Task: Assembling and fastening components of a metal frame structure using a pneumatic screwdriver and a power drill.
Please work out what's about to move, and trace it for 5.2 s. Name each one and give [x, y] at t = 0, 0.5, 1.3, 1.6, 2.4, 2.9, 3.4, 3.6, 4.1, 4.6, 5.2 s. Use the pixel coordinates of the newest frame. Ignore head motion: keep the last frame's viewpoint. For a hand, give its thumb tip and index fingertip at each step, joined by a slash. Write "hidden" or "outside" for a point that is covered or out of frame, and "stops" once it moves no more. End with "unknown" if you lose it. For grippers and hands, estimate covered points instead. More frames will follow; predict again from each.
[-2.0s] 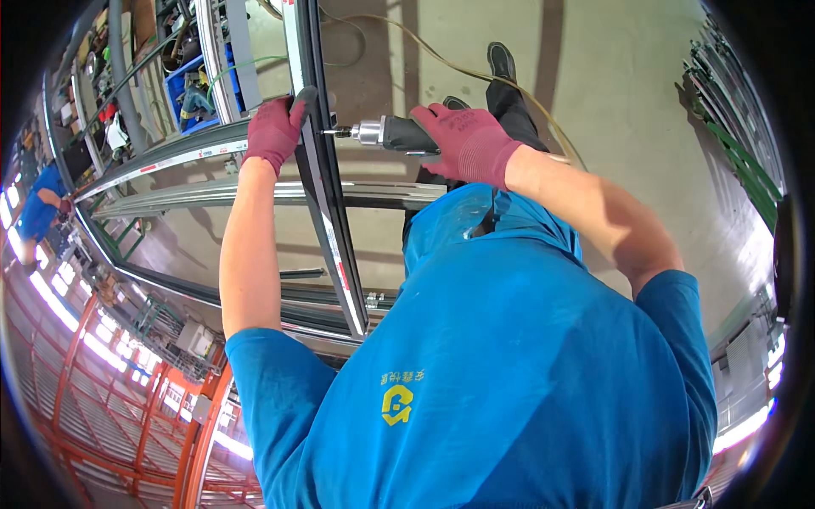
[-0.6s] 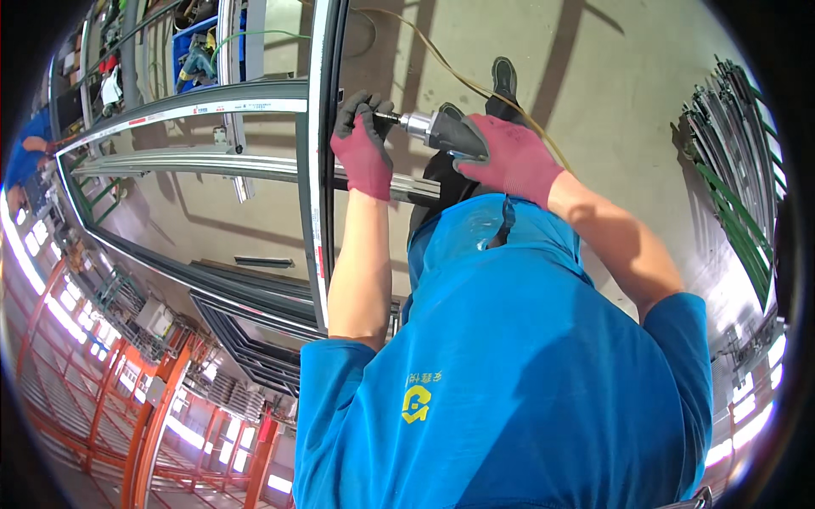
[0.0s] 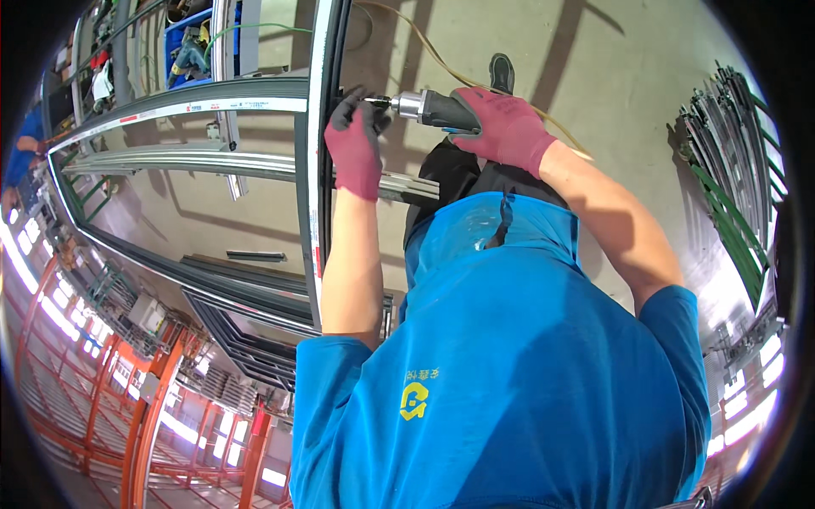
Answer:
pneumatic screwdriver with air hose: [436, 109] [439, 111] [421, 115] [475, 76] [281, 3] [227, 38] [210, 21] stops
short dark metal strip: hidden hidden hidden hidden hidden hidden hidden hidden [134, 37] hidden outside
left hand: [356, 104]/[354, 90] [269, 82]/[280, 85] [270, 82]/[285, 82] [274, 86]/[295, 78] [328, 170]/[333, 171] [326, 183]/[323, 183] [336, 169]/[336, 177] [298, 170]/[293, 165] outside [198, 85]/[167, 112] [212, 93]/[184, 122]
right hand: [461, 141]/[459, 96] [458, 137]/[458, 97] [435, 139]/[441, 105] [465, 102]/[477, 80] outside [215, 15]/[207, 18] outside outside outside/[229, 5] outside outside

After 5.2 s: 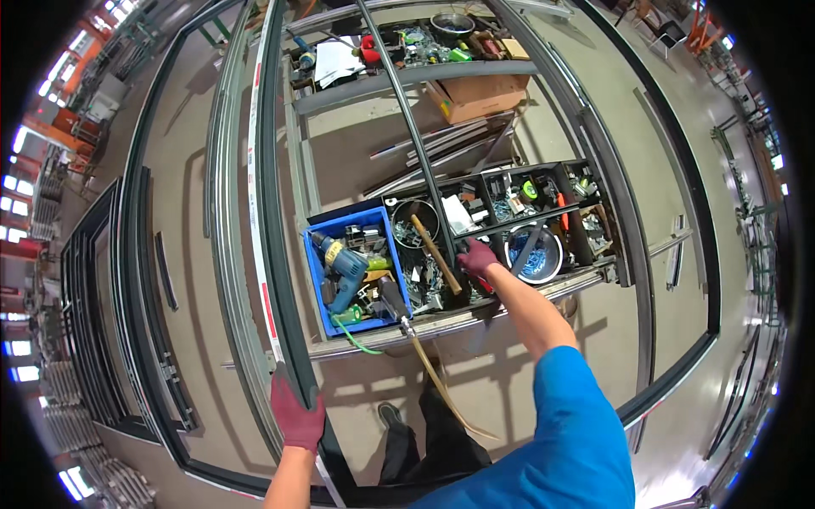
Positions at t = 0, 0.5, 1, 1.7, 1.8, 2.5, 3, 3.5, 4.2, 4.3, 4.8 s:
long dark metal strip: [407, 115] [419, 120] [413, 121] [380, 153] [375, 182] [324, 199] [271, 359] [280, 389] [291, 422] [290, 430] [230, 345]
long dark metal strip: [411, 115] [423, 120] [418, 121] [389, 166] [383, 184] [400, 211] [441, 307] [454, 338] [465, 343] [468, 345] [440, 321]
left hand: [314, 397]/[278, 374] [312, 400]/[275, 376] [310, 400]/[273, 378] [396, 374]/[376, 354] [412, 359]/[409, 349] [355, 322]/[355, 332] [313, 440]/[313, 429] [307, 417]/[304, 410] [311, 433]/[312, 424] [312, 441]/[313, 431] [340, 443]/[308, 425]
right hand: [453, 258]/[463, 243] [449, 245]/[456, 244] [442, 219]/[438, 222] [412, 304]/[425, 284] [410, 318]/[416, 303] [430, 354]/[433, 359] [460, 438]/[466, 438] [463, 440]/[470, 451] [475, 442]/[483, 448] [477, 444]/[485, 445] [490, 469]/[494, 465]

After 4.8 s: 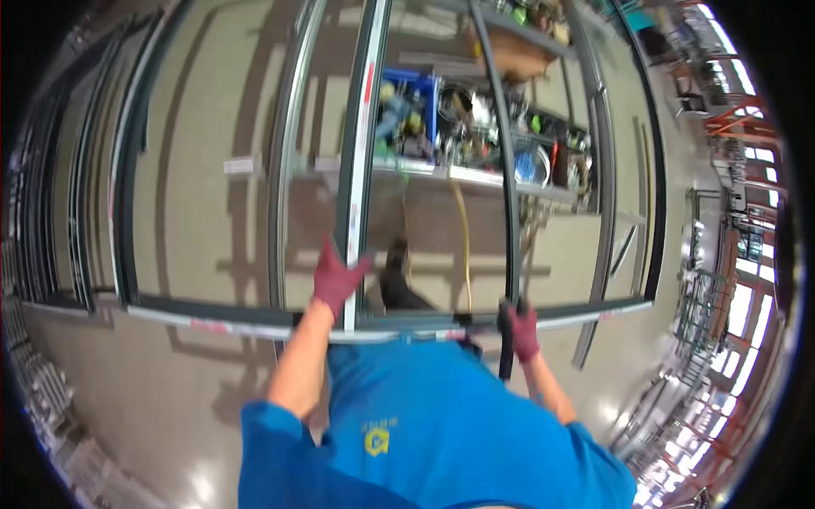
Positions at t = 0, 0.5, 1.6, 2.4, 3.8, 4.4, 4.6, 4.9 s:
long dark metal strip: [504, 146] [405, 86] [357, 185] [191, 276] [123, 257] [78, 222] [81, 218] [71, 210]
left hand: [356, 256]/[321, 234] [367, 256]/[339, 241] [370, 247]/[344, 233] [341, 237]/[352, 231] [163, 289]/[136, 278] [121, 206]/[131, 193] stops
right hand: [505, 304]/[505, 303] [459, 275]/[458, 281] [414, 288]/[412, 277] [325, 301]/[325, 268] [213, 271]/[219, 258] [130, 226]/[137, 219] [127, 231]/[133, 222] [128, 237]/[132, 222]

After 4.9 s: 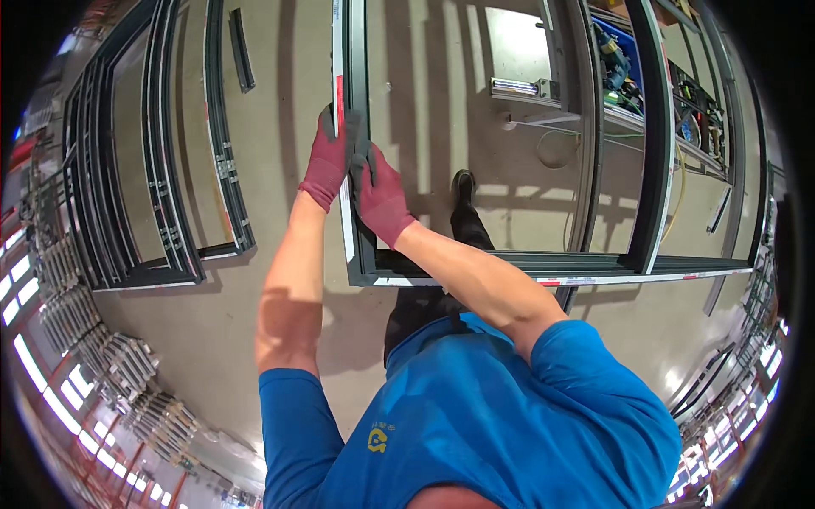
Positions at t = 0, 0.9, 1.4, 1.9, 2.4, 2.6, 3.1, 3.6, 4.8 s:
long dark metal strip: [358, 83] [512, 73] stops
wooden-handled hammer: [659, 88] [659, 88] [659, 88] [659, 88] [659, 88] [659, 88] [653, 90] [687, 135] [256, 292]
small dark metal profile block: hidden hidden hidden hidden hidden hidden hidden [695, 96] [209, 272]
left hand: [356, 118]/[349, 110] [372, 128]/[343, 106] [386, 128]/[356, 102] [337, 136]/[315, 121] [327, 212]/[302, 194] [330, 230]/[309, 209] [317, 243]/[296, 248] [337, 236]/[322, 214] [220, 292]/[186, 260]
right hand: [364, 164]/[364, 143] [419, 122]/[424, 99] outside [454, 102]/[458, 55] [677, 133]/[683, 131] [654, 90]/[664, 84] [641, 72]/[639, 70] [699, 99]/[692, 96] [218, 263]/[222, 271]

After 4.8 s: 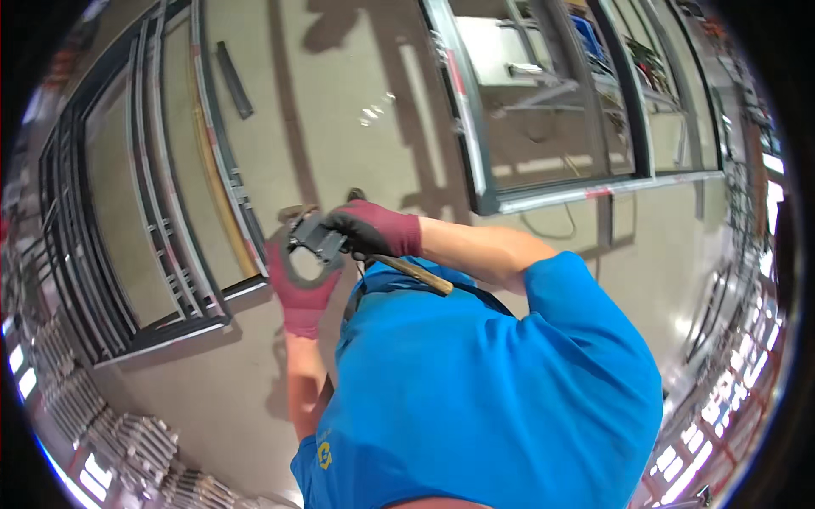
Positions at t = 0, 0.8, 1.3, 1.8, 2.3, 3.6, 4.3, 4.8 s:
wooden-handled hammer: [376, 255] outside outside outside outside outside outside outside
small dark metal profile block: [317, 239] [239, 60] outside outside hidden outside stops
left hand: [338, 258]/[291, 223] [222, 54]/[245, 55] outside outside unknown
right hand: [328, 228]/[326, 242] [362, 1]/outside outside outside outside outside outside outside

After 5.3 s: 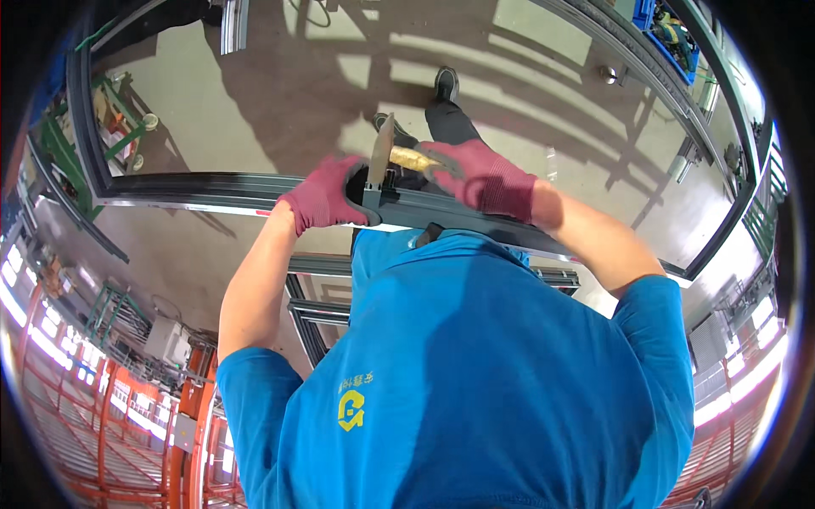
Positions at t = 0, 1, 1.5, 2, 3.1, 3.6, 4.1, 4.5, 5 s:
wooden-handled hammer: [446, 172] [455, 157] [521, 199] [566, 217] hidden outside outside hidden hidden
small dark metal profile block: [369, 190] [372, 185] [373, 127] [565, 200] hidden hidden hidden hidden hidden
blue and yellow power drill: hidden hidden [688, 49] [688, 49] [688, 49] [688, 49] [688, 49] [693, 63] [730, 203]
left hand: [367, 222]/[367, 167] [365, 222]/[364, 166] [382, 171]/[368, 116] [549, 238]/[576, 176] [635, 95]/[642, 61] [637, 95]/[643, 62] [639, 98]/[649, 66] [640, 93]/[646, 63] [690, 201]/[686, 147]
right hand: [442, 164]/[423, 148] [444, 149]/[437, 124] [487, 168]/[495, 140] [572, 216]/[581, 183] unknown

